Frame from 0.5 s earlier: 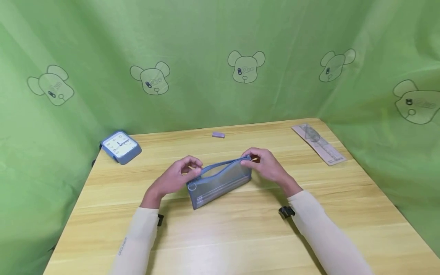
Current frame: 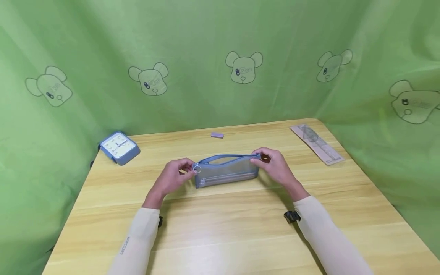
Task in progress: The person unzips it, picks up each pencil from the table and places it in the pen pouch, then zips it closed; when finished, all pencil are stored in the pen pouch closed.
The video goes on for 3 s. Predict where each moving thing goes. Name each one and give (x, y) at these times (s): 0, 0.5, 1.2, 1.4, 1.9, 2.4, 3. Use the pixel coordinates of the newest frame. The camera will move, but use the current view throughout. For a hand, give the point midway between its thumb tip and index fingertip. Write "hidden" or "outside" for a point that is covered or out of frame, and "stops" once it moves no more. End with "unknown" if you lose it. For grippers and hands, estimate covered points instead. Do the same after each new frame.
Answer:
right hand: (262, 158) (221, 171) (211, 168) (216, 162) (219, 163) (241, 158) (272, 156)

